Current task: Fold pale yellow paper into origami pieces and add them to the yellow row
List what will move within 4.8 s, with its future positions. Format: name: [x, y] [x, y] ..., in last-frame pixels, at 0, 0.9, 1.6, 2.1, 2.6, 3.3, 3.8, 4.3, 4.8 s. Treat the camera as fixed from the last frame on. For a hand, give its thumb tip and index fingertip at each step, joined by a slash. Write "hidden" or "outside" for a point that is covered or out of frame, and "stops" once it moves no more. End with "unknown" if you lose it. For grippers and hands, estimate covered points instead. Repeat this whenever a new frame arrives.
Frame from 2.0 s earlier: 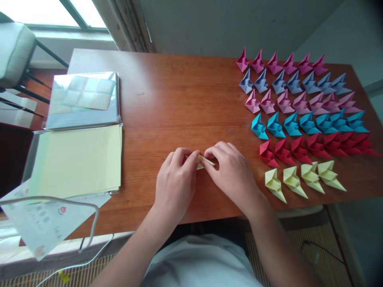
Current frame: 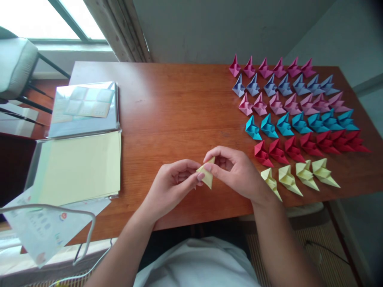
pale yellow folded paper: [207, 173] [196, 158] [200, 163] [203, 168] [197, 160] [199, 162] [204, 171] [200, 163] [200, 167]
left hand: [209, 177]/[208, 176] [197, 162]/[196, 165] [199, 165]/[198, 169] [201, 167]/[200, 174] [195, 162]/[195, 167] [198, 164]/[195, 177] [203, 170]/[198, 183] [198, 162]/[197, 176] [196, 162]/[196, 181]
right hand: [205, 166]/[205, 166] [197, 164]/[197, 168] [200, 158]/[200, 164] [201, 150]/[205, 163] [203, 156]/[200, 167] [199, 166]/[200, 170] [201, 162]/[203, 176] [206, 164]/[201, 167] [206, 169]/[201, 171]

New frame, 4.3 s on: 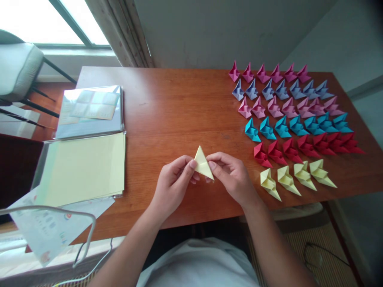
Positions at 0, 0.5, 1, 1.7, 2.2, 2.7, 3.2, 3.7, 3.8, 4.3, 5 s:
left hand: [200, 162]/[199, 176] [199, 162]/[198, 180] [200, 167]/[198, 182] [201, 170]/[204, 158] [202, 173]/[206, 161] [198, 166]/[202, 159] [206, 172]/[201, 157] [209, 173]/[206, 174] [210, 173]/[204, 180] [210, 174]/[203, 183] [206, 168]/[203, 182]

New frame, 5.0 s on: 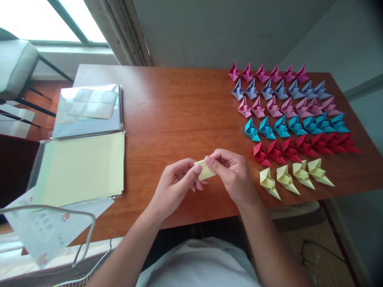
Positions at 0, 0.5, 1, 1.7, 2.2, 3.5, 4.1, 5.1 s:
left hand: [206, 168]/[204, 181] [208, 171]/[200, 182] [200, 164]/[200, 175] [207, 169]/[206, 178] [202, 165]/[205, 171] [194, 174]/[203, 168] [195, 175]/[202, 172] [197, 170]/[201, 168]
right hand: [205, 158]/[208, 170] [203, 158]/[205, 169] [197, 166]/[199, 169] [204, 161]/[202, 168] [202, 164]/[200, 165] [205, 162]/[206, 169] [204, 176]/[201, 172] [207, 168]/[203, 170]

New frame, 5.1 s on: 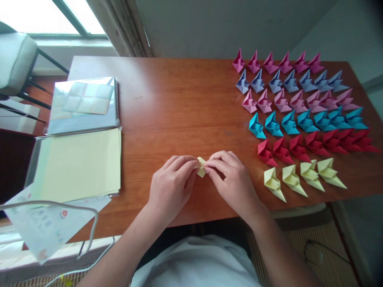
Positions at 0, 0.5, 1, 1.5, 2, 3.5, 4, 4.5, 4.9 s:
pale yellow folded paper: [201, 167] [201, 167] [201, 167] [201, 166] [201, 166] [202, 164] [202, 166] [200, 164] [207, 157]
left hand: [196, 168]/[200, 166] [194, 164]/[199, 162] [195, 164]/[199, 162] [198, 170]/[200, 171] [197, 170]/[199, 172] [194, 162]/[199, 157] [197, 158]/[203, 158] [195, 159]/[197, 159] [206, 158]/[205, 156]
right hand: [207, 167]/[203, 169] [206, 163]/[205, 168] [205, 162]/[207, 167] [207, 170]/[202, 171] [207, 169]/[203, 171] [208, 158]/[208, 165] [205, 160]/[205, 165] [204, 159]/[204, 154] [205, 157]/[204, 157]

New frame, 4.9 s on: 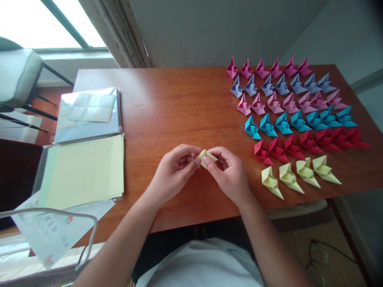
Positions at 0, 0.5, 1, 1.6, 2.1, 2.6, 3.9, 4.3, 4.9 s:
pale yellow folded paper: [206, 159] [208, 160] [211, 166] [211, 170] [206, 157] [208, 158] [206, 153] [211, 155] [204, 160]
left hand: [205, 160]/[204, 158] [212, 164]/[206, 168] [215, 170]/[207, 174] [215, 172]/[208, 176] [211, 162]/[202, 164] [211, 164]/[202, 168] [205, 158]/[202, 161] [201, 162]/[209, 156] [209, 162]/[205, 166]
right hand: [205, 158]/[203, 159] [207, 160]/[205, 161] [206, 162]/[209, 167] [208, 161]/[210, 169] [207, 158]/[207, 165] [206, 161]/[208, 170] [213, 155]/[211, 155] [214, 154]/[213, 156] [208, 160]/[206, 161]

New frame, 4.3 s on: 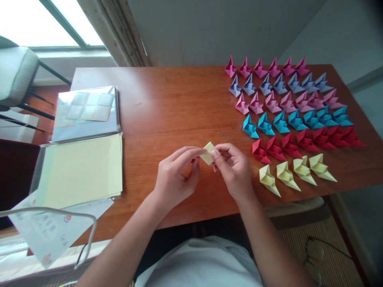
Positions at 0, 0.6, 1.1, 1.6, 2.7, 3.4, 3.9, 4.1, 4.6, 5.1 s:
pale yellow folded paper: [209, 153] [202, 159] [201, 160] [203, 161] [197, 154] [197, 154] [198, 156] [198, 155] [195, 154] [200, 164]
left hand: [199, 161]/[207, 155] [207, 161]/[203, 164] [203, 160]/[199, 170] [205, 159]/[203, 168] [204, 157]/[198, 160] [204, 155]/[200, 159] [204, 154]/[201, 161] [205, 154]/[201, 160] [203, 154]/[201, 159] [203, 160]/[200, 151]
right hand: [212, 152]/[211, 155] [206, 158]/[205, 160] [206, 159]/[204, 164] [207, 159]/[204, 161] [207, 159]/[201, 153] [207, 159]/[201, 156] [207, 158]/[202, 157] [207, 160]/[200, 157] [205, 162]/[198, 157] [209, 161]/[202, 160]

